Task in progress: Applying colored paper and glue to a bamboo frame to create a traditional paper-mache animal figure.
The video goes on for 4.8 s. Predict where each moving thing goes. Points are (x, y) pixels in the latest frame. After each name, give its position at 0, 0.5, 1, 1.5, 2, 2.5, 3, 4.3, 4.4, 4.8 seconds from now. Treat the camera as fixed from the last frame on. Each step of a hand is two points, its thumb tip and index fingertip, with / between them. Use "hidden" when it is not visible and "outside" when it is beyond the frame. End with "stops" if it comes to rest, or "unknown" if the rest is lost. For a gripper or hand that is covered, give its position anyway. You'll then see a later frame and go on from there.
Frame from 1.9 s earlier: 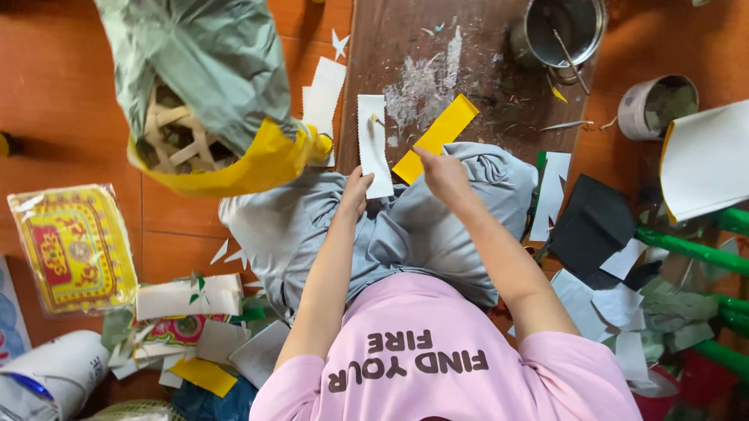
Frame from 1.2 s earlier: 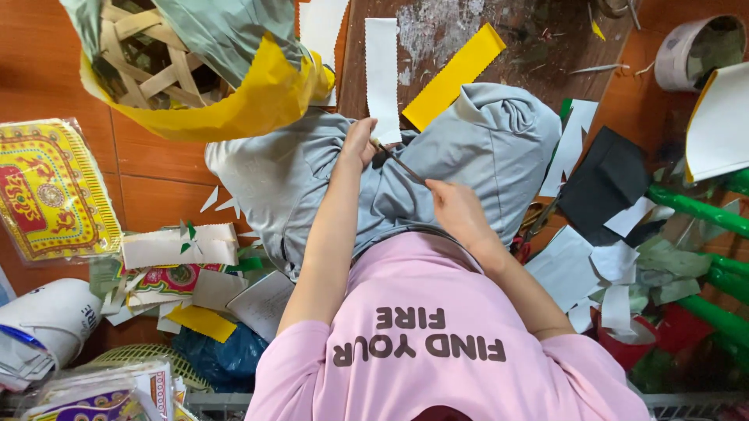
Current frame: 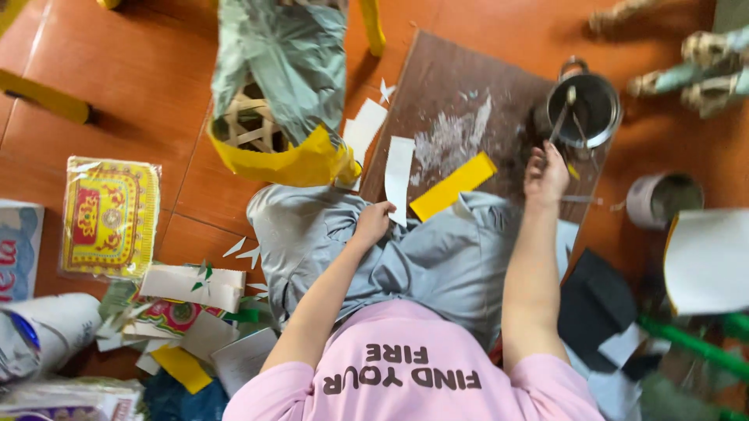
glue brush stick: (559, 122) (569, 138) stops
yellow and white serrated paper strip: (398, 178) (397, 180) (286, 206) (219, 142) (242, 126) (254, 119) (262, 126) (280, 127) stops
left hand: (384, 212)/(395, 206) (406, 191)/(404, 186) (256, 218)/(253, 208) (173, 97)/(194, 113) (210, 79)/(215, 102) (224, 79)/(222, 109) (218, 88)/(244, 81) (167, 165)/(178, 147) (246, 196)/(257, 181) (385, 196)/(388, 191)
right hand: (552, 144)/(548, 142) (424, 193)/(425, 165) (390, 183)/(388, 175) (350, 138)/(343, 144) (341, 134)/(336, 134) (337, 131)/(343, 130) (334, 133)/(355, 92) (400, 161)/(409, 136) (406, 188)/(408, 177) (417, 202)/(417, 194)

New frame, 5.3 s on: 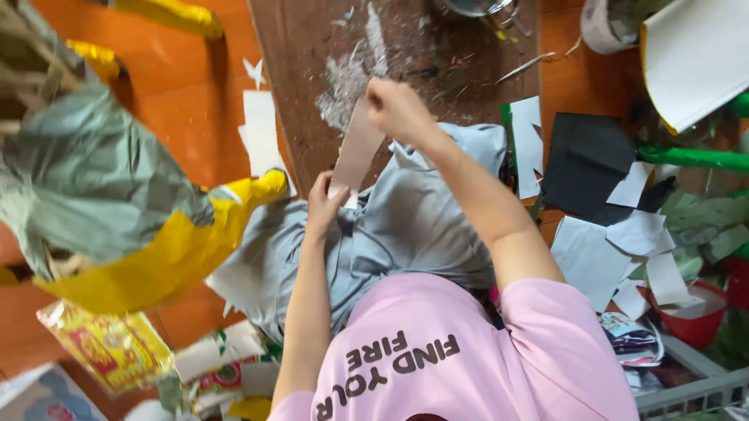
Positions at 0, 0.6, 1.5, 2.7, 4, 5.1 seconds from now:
glue brush stick: (491, 18) (474, 26) (345, 140) (347, 161) (442, 42) (442, 42)
yellow and white serrated paper strip: (358, 146) (345, 151) (340, 156) (334, 150) (306, 174) (99, 186)
yellow and white serrated paper strip: (357, 150) (335, 141) (320, 154) stops
left hand: (350, 192)/(343, 176) (337, 191)/(328, 186) (346, 181)/(347, 176) (339, 184)/(346, 179) (301, 179)/(296, 178) (3, 188)/(56, 196)
right hand: (371, 107)/(371, 100) (484, 56)/(485, 58) (377, 153)/(369, 145) (387, 185)/(373, 171) (333, 170)/(314, 136) (184, 153)/(182, 164)

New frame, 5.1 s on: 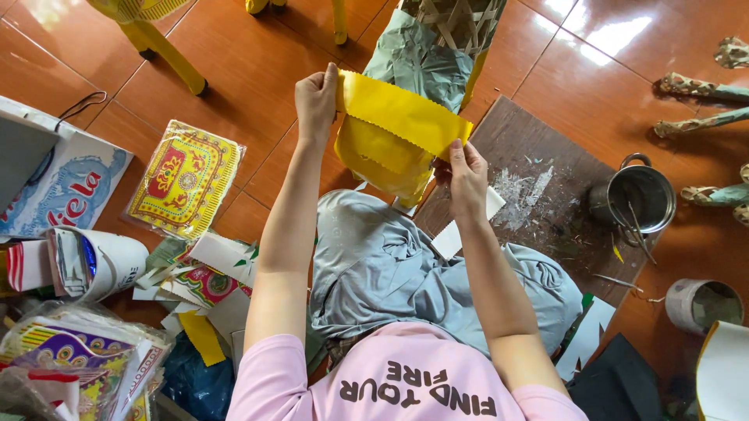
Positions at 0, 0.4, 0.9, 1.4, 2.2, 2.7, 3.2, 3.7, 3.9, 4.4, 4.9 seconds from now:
yellow and white serrated paper strip: (401, 112) (401, 108) (403, 108) (408, 96) stops
left hand: (333, 62)/(341, 90) (355, 69)/(350, 83) (351, 75)/(370, 85) (330, 74)/(334, 56) (309, 87)/(329, 85) (345, 141)/(376, 123) (494, 240)/(506, 236) (468, 235)/(476, 228) (445, 222)/(451, 216) (432, 211)/(438, 206) (552, 321)/(565, 323)
right hand: (457, 140)/(441, 143) (445, 142)/(440, 133) (441, 139)/(456, 117) (446, 147)/(469, 123) (426, 154)/(457, 122) (588, 342)/(600, 341) (565, 365)/(572, 368) outside outside outside outside

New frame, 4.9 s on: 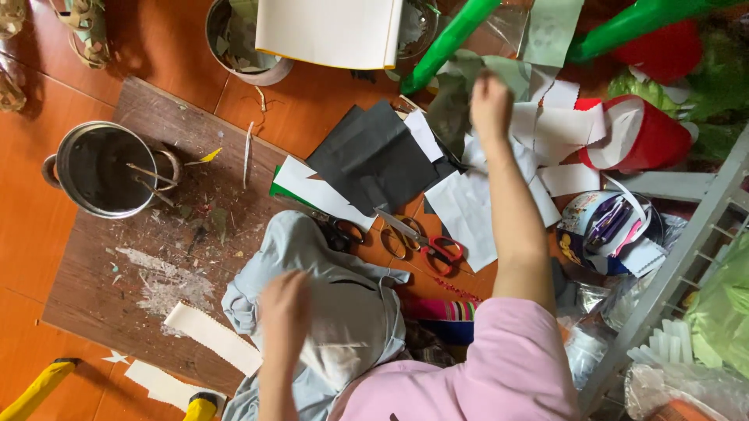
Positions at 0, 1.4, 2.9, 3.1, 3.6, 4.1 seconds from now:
glue brush stick: (152, 191) (152, 191) (152, 191) (115, 167) (121, 198) (104, 397)
larger gray-green paper scrap: hidden hidden (241, 377) (237, 366) (198, 369) (181, 379)
small gray-green paper square: hidden hidden (193, 234) (179, 223) stops
left hand: (305, 289)/(305, 272) (389, 257)/(384, 238) (242, 390)/(241, 375) (242, 378)/(237, 364) (202, 386)/(193, 369) (203, 385)/(180, 375)
right hand: (479, 78)/(476, 80) (476, 6)/outside (188, 180)/(184, 169) (173, 123)/(175, 117) (197, 167)/(200, 171) (206, 286)/(188, 289)

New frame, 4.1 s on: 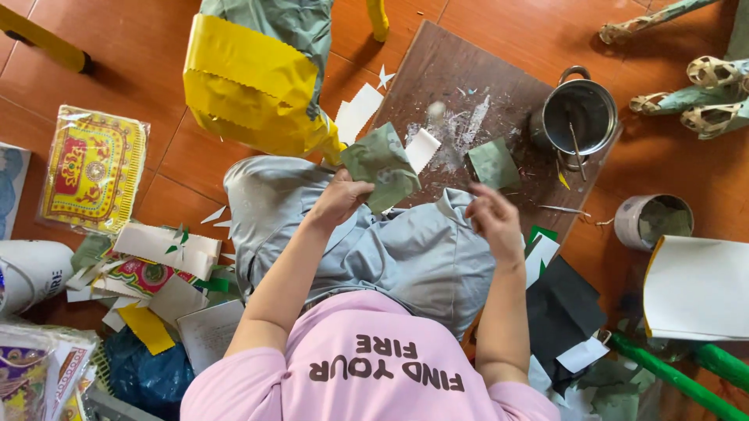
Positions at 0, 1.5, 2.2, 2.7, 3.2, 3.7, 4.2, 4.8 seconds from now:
glue brush stick: (456, 158) (439, 189) (429, 184) (407, 174) (574, 134) stops
larger gray-green paper scrap: (380, 166) (372, 144) (390, 164) (397, 165) (390, 172) (393, 166) (357, 32) outside
left hand: (373, 185)/(382, 164) (330, 134)/(363, 123) (336, 143)/(385, 137) (341, 138)/(395, 132) (334, 135)/(390, 130) (354, 129)/(400, 138) (340, 54)/(323, 31) outside
right hand: (477, 204)/(472, 188) (461, 222)/(462, 211) (453, 208)/(453, 196) (441, 203)/(441, 192) (566, 148)/(592, 123) (409, 183)/(397, 179) (377, 9)/(370, 8) outside

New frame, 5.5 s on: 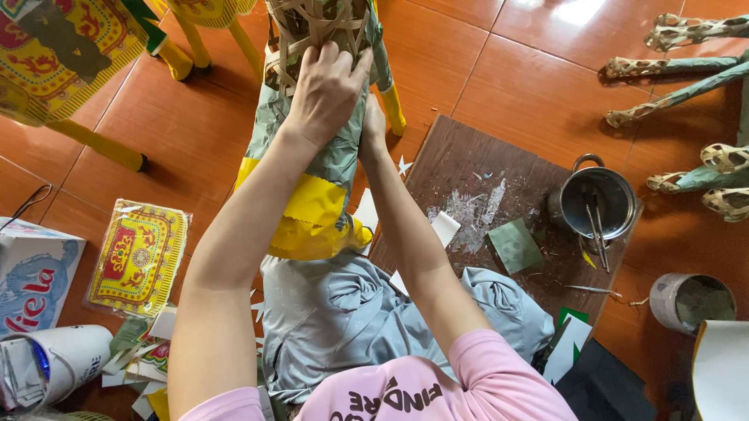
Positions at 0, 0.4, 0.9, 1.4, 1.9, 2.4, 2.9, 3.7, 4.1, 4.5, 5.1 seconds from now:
glue brush stick: (593, 230) (593, 230) (593, 230) (593, 230) (593, 230) (593, 230) (593, 230) (623, 244) (577, 248) (535, 240) (388, 289)
yellow and white serrated paper strip: (435, 237) (435, 237) (435, 237) (435, 237) (442, 267) (436, 257) stops
small gray-green paper square: (514, 246) (514, 246) (514, 246) (514, 246) (514, 246) (529, 249) (431, 276) (423, 271) (422, 275) (407, 277) (400, 280)
left hand: (355, 73)/(370, 51) (355, 73)/(364, 58) (348, 75)/(358, 37) unknown
right hand: (369, 88)/(354, 83) (376, 90)/(369, 64) (372, 99)/(348, 93) (391, 218)/(379, 216) (413, 296)/(424, 281) (504, 254)/(513, 248) (464, 273)/(463, 269) (606, 276)/(613, 264) (563, 275)/(563, 271) (547, 274)/(536, 270) (428, 317)/(419, 301)

